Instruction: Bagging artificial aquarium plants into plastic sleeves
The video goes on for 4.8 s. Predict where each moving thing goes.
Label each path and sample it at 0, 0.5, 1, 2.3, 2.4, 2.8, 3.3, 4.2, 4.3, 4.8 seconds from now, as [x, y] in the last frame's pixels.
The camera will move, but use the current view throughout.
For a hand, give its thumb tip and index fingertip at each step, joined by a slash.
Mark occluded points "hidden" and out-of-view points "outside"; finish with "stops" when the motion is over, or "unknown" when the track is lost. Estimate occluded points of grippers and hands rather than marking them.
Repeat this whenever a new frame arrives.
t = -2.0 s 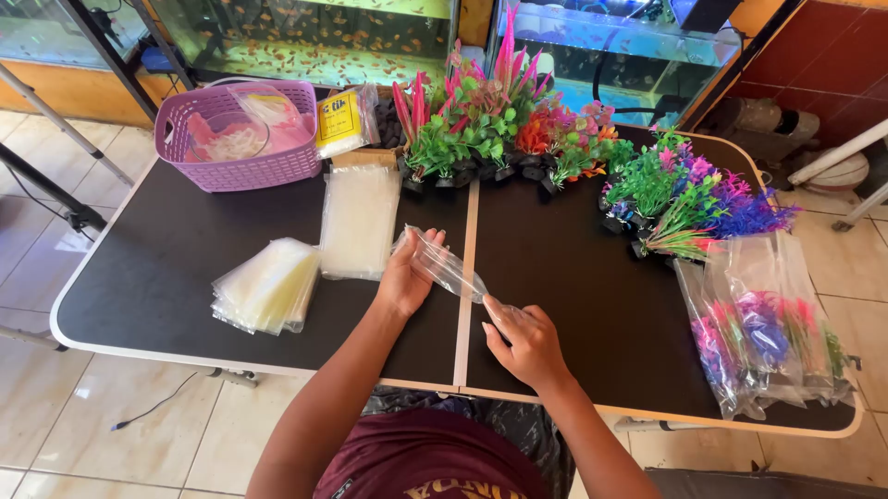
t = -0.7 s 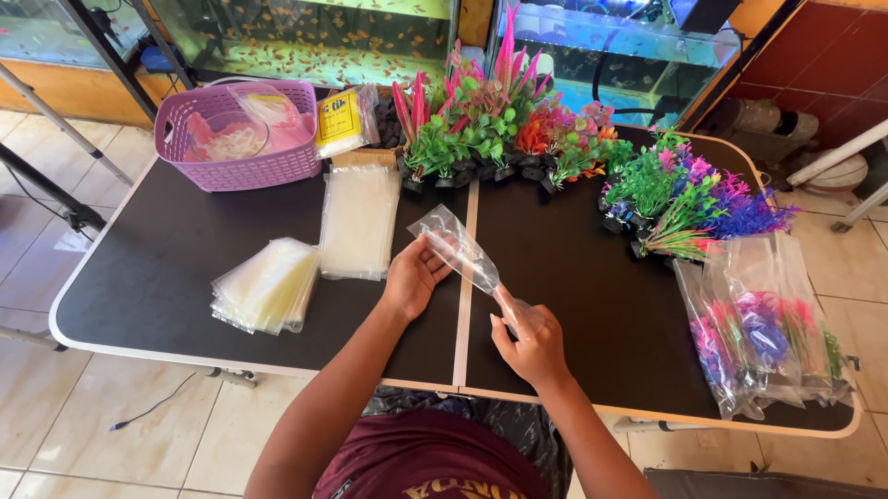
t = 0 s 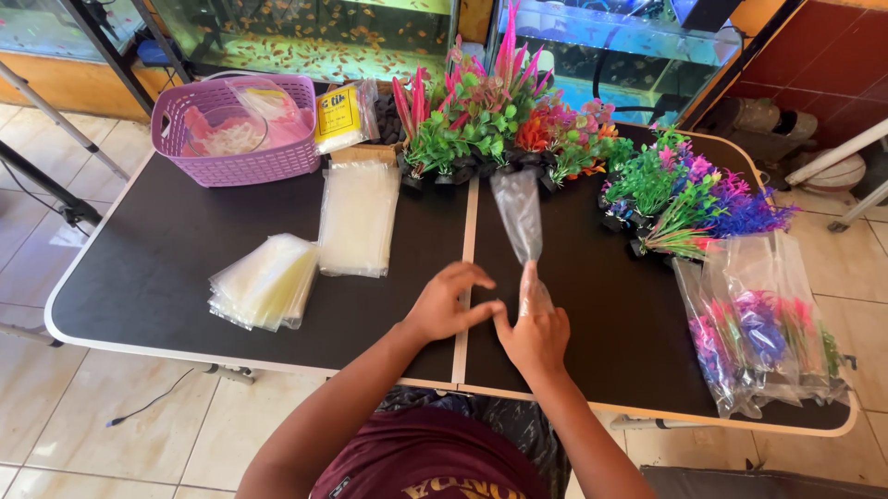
clear plastic sleeve: [524, 236] [511, 240] [487, 237] [478, 240] [478, 239] [478, 239] [485, 242] stops
left hand: [500, 309]/[494, 287] [504, 323]/[497, 302] [502, 322]/[494, 299] [491, 295]/[482, 290] [488, 291]/[482, 287] [479, 286]/[477, 287] stops
right hand: [499, 304]/[530, 261] [491, 309]/[514, 266] [488, 314]/[502, 265] [475, 318]/[481, 294] [477, 319]/[480, 290] [479, 315]/[479, 292] [552, 272]/[547, 276] [588, 228]/[610, 217] [592, 226]/[608, 224] [617, 240]/[619, 240]

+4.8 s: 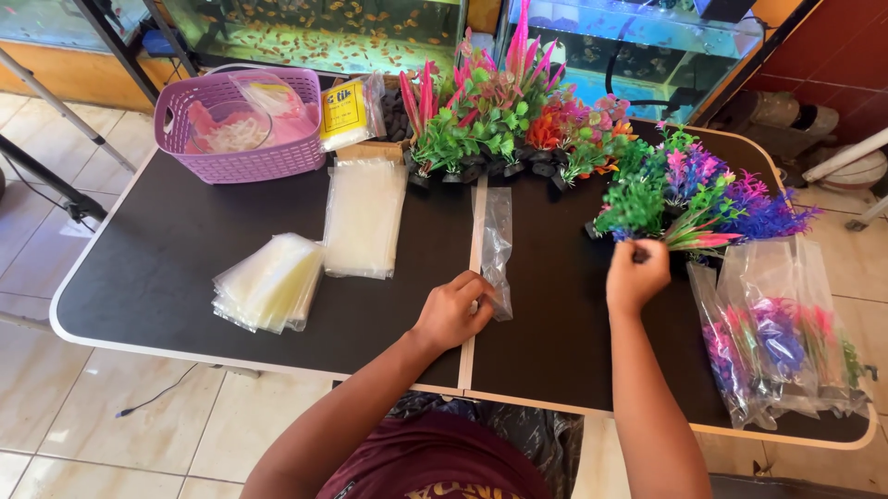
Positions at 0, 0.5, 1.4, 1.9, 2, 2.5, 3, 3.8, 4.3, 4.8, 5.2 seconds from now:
clear plastic sleeve: [495, 251] [497, 250] [496, 240] [517, 241] [516, 243] [517, 246] stops
pink and blue artificial plant: [629, 230] [634, 235] [544, 267] [523, 296] [522, 298] [513, 285] [512, 300] [507, 288] [507, 290] [510, 293] [505, 281]
small green artificial plant: hidden [617, 224] [566, 253] [566, 253] [566, 253] [566, 253] [566, 253] [566, 253] [591, 233] [622, 246] [622, 246]
left hand: [485, 298]/[490, 298] [486, 298]/[490, 297] [505, 303]/[494, 283] [507, 306]/[496, 281] [505, 304]/[494, 287] [491, 293]/[488, 282] [495, 313]/[497, 273] [494, 304]/[483, 285] [495, 305]/[484, 286] [492, 305]/[491, 275] [496, 302]/[492, 272]
right hand: [630, 243]/[632, 244] [664, 256]/[662, 253] [520, 300]/[526, 276] [502, 310]/[508, 288] [500, 312]/[510, 286] [528, 290]/[533, 283] [514, 307]/[532, 269] [566, 291]/[555, 257] [599, 254]/[606, 238] [562, 272]/[571, 254] [507, 301]/[520, 283]

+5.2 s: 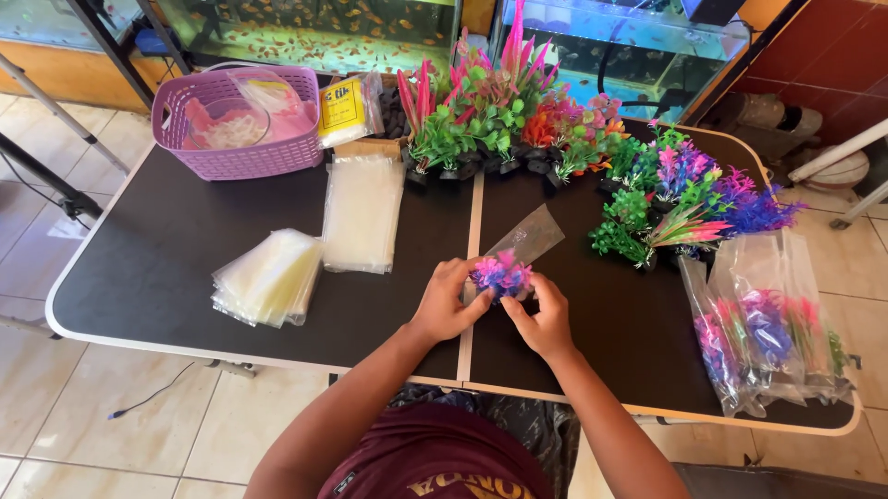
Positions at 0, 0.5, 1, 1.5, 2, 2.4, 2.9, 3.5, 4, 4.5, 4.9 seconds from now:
clear plastic sleeve: [518, 245] [517, 246] [518, 250] [504, 237] [503, 238] [504, 239] [509, 231] [541, 234] [560, 257] [560, 260] [558, 274]
pink and blue artificial plant: [501, 276] [500, 287] [497, 292] [495, 299] [498, 295] [501, 308] [525, 271] [516, 263] [511, 272] [513, 272] [521, 284]
left hand: [492, 296]/[488, 266] [491, 299]/[482, 283] [490, 292]/[478, 288] [489, 296]/[483, 281] [480, 282]/[481, 274] [478, 278]/[477, 282] [513, 328]/[503, 280] [489, 287]/[489, 272] [490, 296]/[482, 283] [489, 295]/[484, 283] [498, 305]/[493, 296]
right hand: [503, 296]/[515, 278] [493, 308]/[528, 257] [496, 308]/[499, 297] [500, 310]/[502, 298] [502, 303]/[509, 295] [499, 308]/[501, 299] [518, 288]/[530, 275] [531, 282]/[534, 277] [506, 301]/[534, 263] [485, 309]/[508, 272] [501, 303]/[490, 289]

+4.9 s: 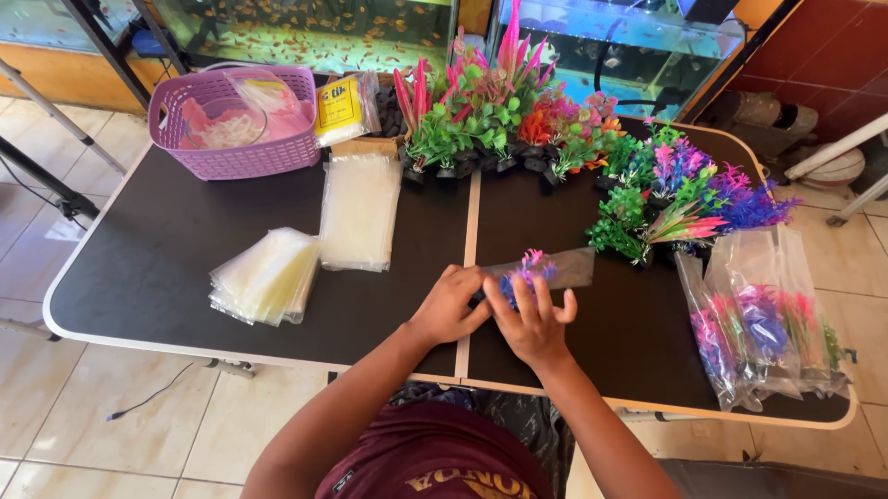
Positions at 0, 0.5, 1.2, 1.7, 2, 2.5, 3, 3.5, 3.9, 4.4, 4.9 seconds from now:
clear plastic sleeve: [555, 270] [544, 277] [489, 221] [493, 227] stops
pink and blue artificial plant: [519, 280] [514, 286] [519, 286] [528, 285] [521, 298] [522, 293] [511, 295] stops
left hand: [496, 301]/[491, 292] [475, 287]/[496, 263] [461, 259]/[459, 262] [476, 279]/[480, 260] [479, 277]/[476, 259] [480, 272]/[479, 263] [478, 267]/[479, 263] [486, 276]/[485, 275] [482, 281]/[475, 260] [472, 268]/[473, 264] [481, 273]/[484, 269]
right hand: [499, 299]/[488, 285] [517, 287]/[522, 281] [516, 292]/[526, 262] [524, 285]/[524, 267] [513, 301]/[512, 287] [521, 292]/[520, 278] [516, 294]/[515, 282] stops

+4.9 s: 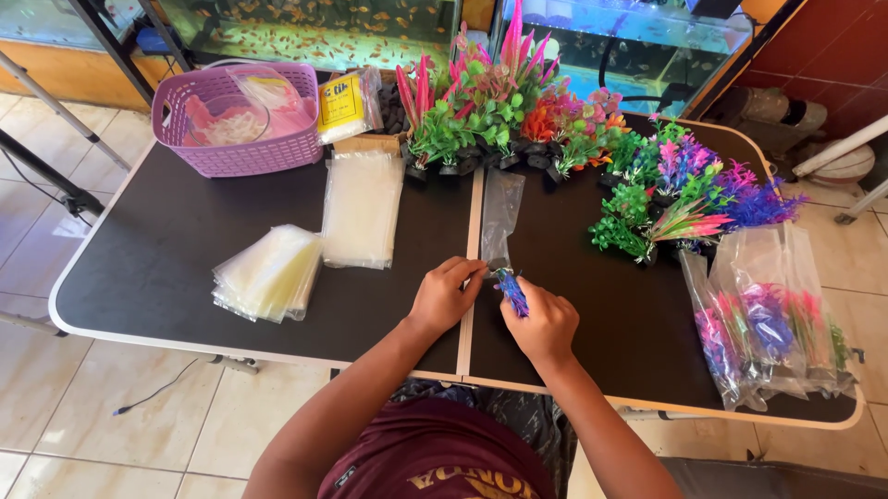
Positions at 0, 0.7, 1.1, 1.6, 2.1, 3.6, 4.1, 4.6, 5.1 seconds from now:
clear plastic sleeve: [499, 222] [468, 234] [466, 230] [463, 231] [456, 227] [474, 223] [473, 221] [462, 227] [465, 232]
pink and blue artificial plant: [512, 292] [516, 293] [508, 294] [494, 289] [496, 289] [493, 276] [486, 269] stops
left hand: [483, 270]/[486, 266] [505, 295]/[508, 292] [487, 266]/[465, 248] [490, 270]/[461, 243] [485, 268]/[446, 230] [492, 280]/[468, 241] [485, 267]/[489, 254] [491, 269]/[492, 261] [490, 271]/[485, 255]
right hand: [515, 293]/[519, 280] [517, 292]/[519, 285] [509, 291]/[513, 287] [502, 296]/[499, 290] [492, 294]/[501, 282] [505, 293]/[502, 290] [495, 298]/[491, 284] [494, 295]/[502, 291] [493, 300]/[505, 299]

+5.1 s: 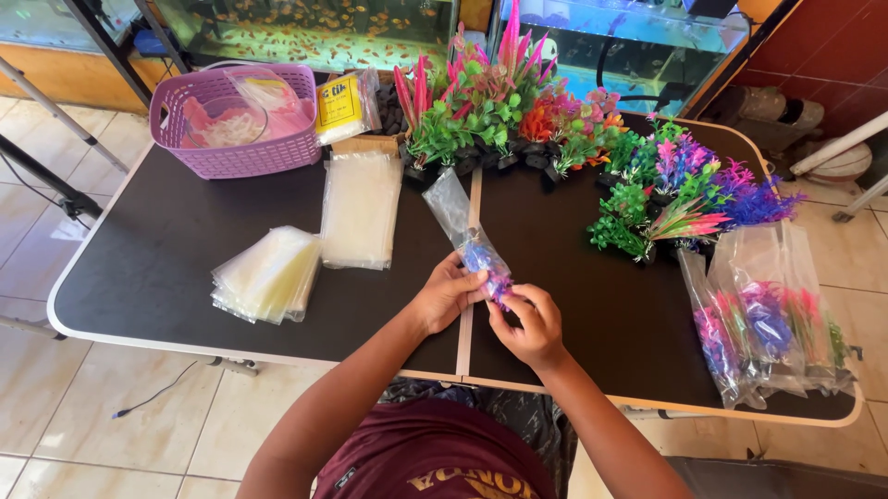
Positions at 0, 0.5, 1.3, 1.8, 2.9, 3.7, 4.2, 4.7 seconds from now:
clear plastic sleeve: [463, 231] [472, 235] [473, 242] [465, 268] [464, 250] [472, 248] [478, 257] [486, 255]
pink and blue artificial plant: [486, 270] [485, 263] [476, 248] [463, 266] [450, 245] [458, 244] [465, 251] [469, 249]
left hand: [488, 270]/[484, 255] [494, 277]/[490, 258] [500, 287]/[494, 259] [442, 234]/[466, 235] [423, 226]/[443, 233] [437, 227]/[436, 240] [451, 235]/[447, 242] [445, 243]/[396, 223]
right hand: [492, 300]/[504, 298] [499, 294]/[508, 298] [474, 301]/[490, 287] [488, 310]/[481, 301] [510, 295]/[513, 287] [552, 280]/[530, 261] [526, 279]/[553, 264] [564, 275]/[567, 263]

